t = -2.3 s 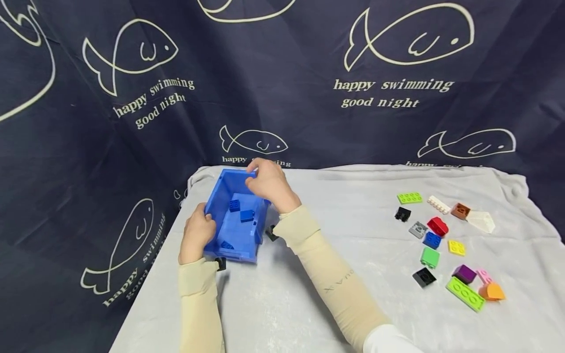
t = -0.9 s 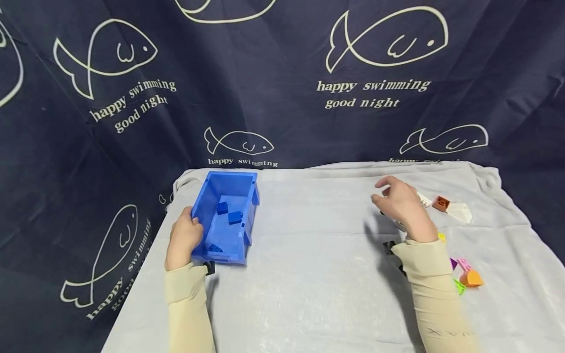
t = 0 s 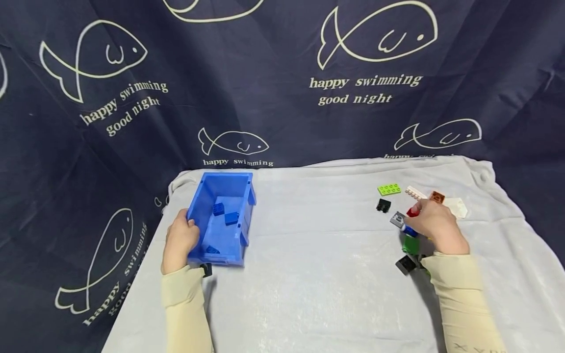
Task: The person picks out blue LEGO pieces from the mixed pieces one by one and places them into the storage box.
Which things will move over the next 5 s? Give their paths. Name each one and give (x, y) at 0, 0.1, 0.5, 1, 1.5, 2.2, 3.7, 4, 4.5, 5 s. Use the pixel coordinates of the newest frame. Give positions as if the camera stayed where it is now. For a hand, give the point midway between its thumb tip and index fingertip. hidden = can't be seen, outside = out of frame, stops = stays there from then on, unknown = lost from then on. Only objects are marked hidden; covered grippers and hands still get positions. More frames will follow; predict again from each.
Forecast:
small blue LEGO brick: (411, 231) (411, 231) (411, 231) (410, 225) (410, 223) (411, 222) (406, 201) (397, 195) (376, 188) (346, 181)
right hand: (416, 221) (417, 221) (418, 223) (418, 229) (416, 233) (417, 231) (408, 199) (399, 194) (379, 188) (349, 181)

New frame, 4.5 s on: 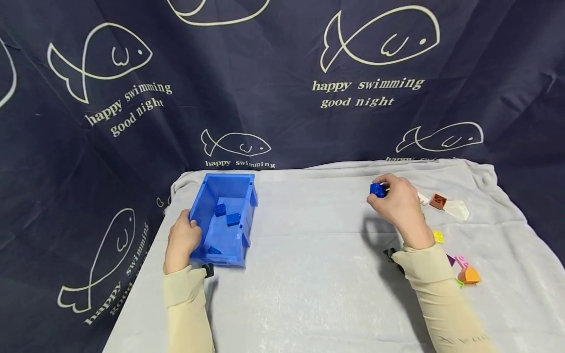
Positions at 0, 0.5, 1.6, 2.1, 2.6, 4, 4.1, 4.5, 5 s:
small blue LEGO brick: (378, 190) (348, 183) (280, 179) (251, 171) (231, 172) hidden hidden hidden hidden
right hand: (380, 190) (351, 183) (281, 180) (252, 171) (231, 174) (221, 189) (221, 191) (225, 191) (220, 191)

